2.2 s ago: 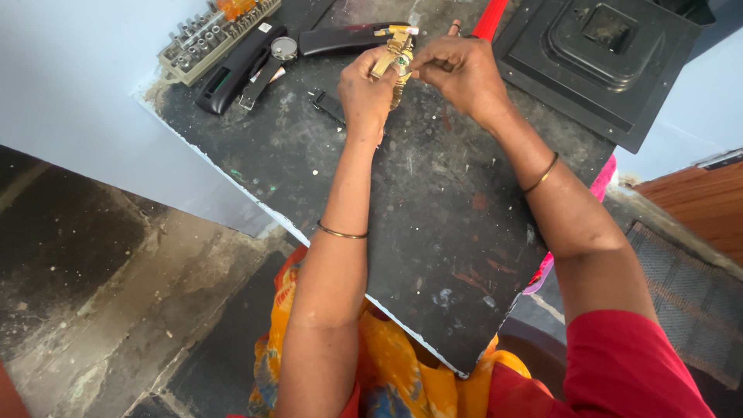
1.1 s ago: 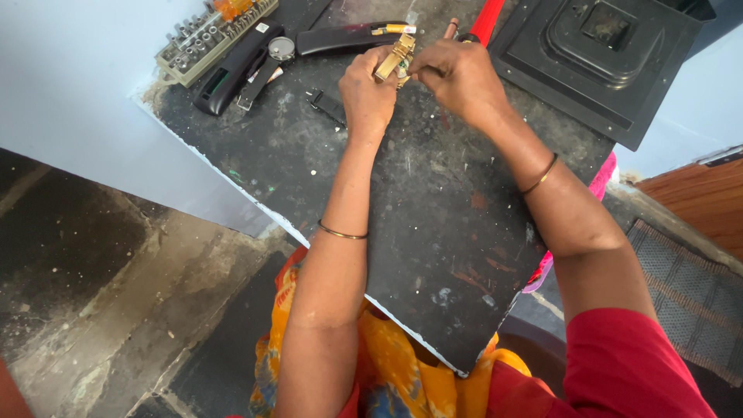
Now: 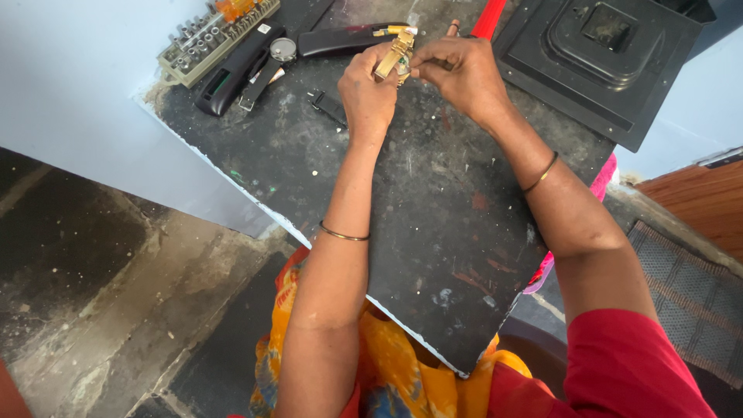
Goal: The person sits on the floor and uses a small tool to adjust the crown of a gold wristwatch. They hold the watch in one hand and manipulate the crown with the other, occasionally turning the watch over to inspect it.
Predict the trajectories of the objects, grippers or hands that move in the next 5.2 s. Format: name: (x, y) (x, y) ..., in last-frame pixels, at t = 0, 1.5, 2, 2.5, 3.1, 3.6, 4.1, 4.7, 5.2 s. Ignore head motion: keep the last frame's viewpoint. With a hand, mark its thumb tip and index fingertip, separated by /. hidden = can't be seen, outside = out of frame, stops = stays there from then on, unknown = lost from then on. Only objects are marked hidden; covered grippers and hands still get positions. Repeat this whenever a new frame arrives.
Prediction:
gold wristwatch: (399, 62) (394, 56) stops
small silver metal tool: (410, 70) (407, 61) (404, 63) (403, 61) (402, 60) (399, 61) (399, 60) (402, 56) (408, 48)
right hand: (417, 68)/(414, 62) (414, 62)/(410, 54) (409, 66)/(406, 58) (409, 65)/(407, 59) (409, 67)/(406, 56) (406, 64)/(404, 56) (406, 63)/(405, 57) (413, 62)/(410, 53) (418, 52)/(414, 44)

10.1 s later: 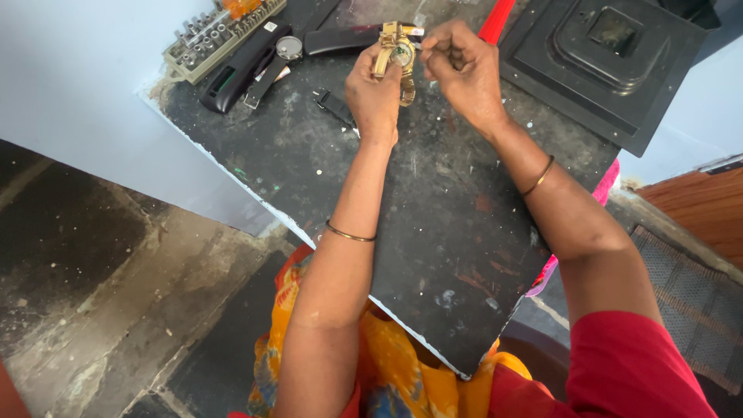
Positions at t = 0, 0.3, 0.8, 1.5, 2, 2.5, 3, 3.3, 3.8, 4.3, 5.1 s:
small silver metal tool: (421, 50) (416, 53) (416, 48) (404, 64) (409, 63) stops
right hand: (430, 52)/(428, 45) (419, 57)/(421, 49) (428, 51)/(424, 46) (410, 69)/(414, 61) stops

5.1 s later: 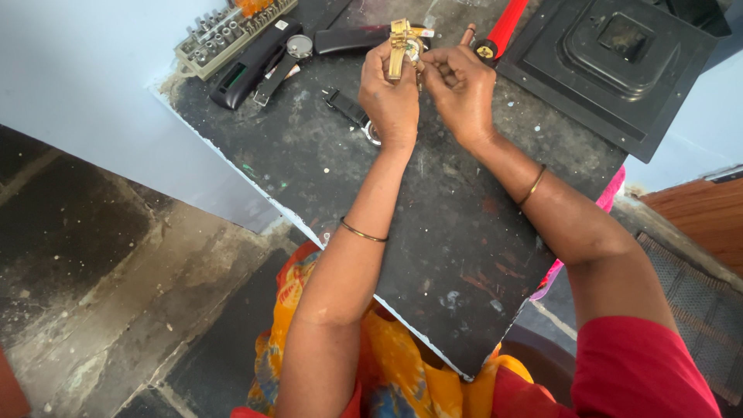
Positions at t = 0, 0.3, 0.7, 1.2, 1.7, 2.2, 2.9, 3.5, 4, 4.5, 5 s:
small silver metal tool: (420, 60) (421, 54) (428, 45) (424, 50) (424, 53) stops
right hand: (424, 65)/(426, 57) (427, 58)/(431, 50) (436, 51)/(437, 39) (431, 53)/(433, 46) (429, 58)/(430, 48) (430, 59)/(429, 48) (428, 61)/(428, 51) (431, 63)/(428, 52) (431, 59)/(431, 47) (435, 75)/(430, 62) (428, 63)/(428, 53)

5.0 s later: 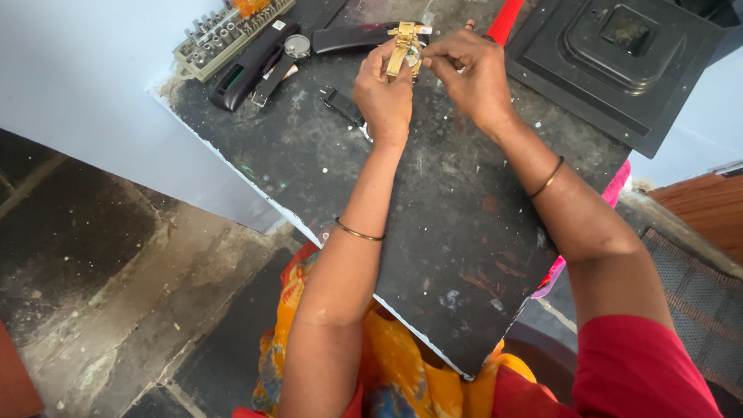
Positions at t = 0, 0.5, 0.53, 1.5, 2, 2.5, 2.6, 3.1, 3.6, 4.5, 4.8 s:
small silver metal tool: (421, 56) (421, 57) (421, 57) (423, 59) (423, 60) (429, 54) (427, 58) (426, 56) (423, 63) (429, 42) (436, 48)
right hand: (427, 62)/(427, 51) (427, 61)/(424, 51) (427, 62)/(425, 52) (429, 63)/(427, 53) (429, 63)/(427, 56) (437, 56)/(434, 41) (429, 63)/(425, 50) (431, 59)/(426, 51) (429, 64)/(429, 61) (445, 44)/(431, 33) (445, 49)/(438, 42)

